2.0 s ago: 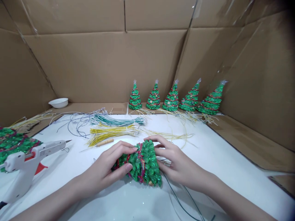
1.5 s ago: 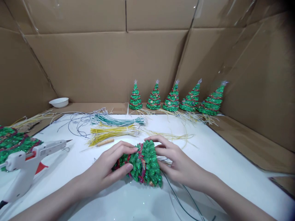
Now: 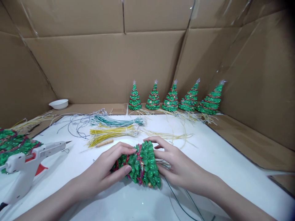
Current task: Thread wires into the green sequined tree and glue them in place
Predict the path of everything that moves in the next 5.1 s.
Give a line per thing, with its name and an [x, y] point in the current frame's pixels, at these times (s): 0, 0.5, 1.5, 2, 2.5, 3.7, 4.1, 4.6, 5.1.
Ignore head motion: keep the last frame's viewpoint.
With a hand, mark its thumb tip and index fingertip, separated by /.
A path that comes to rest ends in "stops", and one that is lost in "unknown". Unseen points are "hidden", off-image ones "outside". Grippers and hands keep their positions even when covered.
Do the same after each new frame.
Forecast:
green sequined tree: [140, 165] [140, 164] [143, 169] stops
left hand: [129, 166]/[137, 156] [129, 166]/[136, 156] [131, 171]/[139, 160] stops

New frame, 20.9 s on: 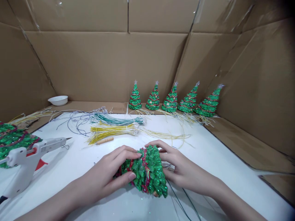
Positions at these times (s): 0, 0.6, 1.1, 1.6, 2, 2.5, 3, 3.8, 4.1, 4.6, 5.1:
right hand: [157, 167]/[147, 167] [157, 170]/[146, 167] [157, 170]/[146, 167] [159, 172]/[146, 166] [159, 172]/[146, 166] [159, 171]/[146, 165] [159, 174]/[147, 167] [159, 175]/[147, 168] stops

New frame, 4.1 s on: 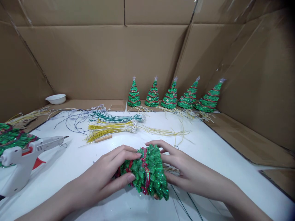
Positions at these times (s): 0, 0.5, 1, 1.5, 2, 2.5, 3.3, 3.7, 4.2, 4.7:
right hand: [158, 174]/[147, 168] [158, 173]/[147, 166] [159, 173]/[146, 165] [159, 172]/[148, 165] [158, 170]/[149, 166] [160, 166]/[150, 168] stops

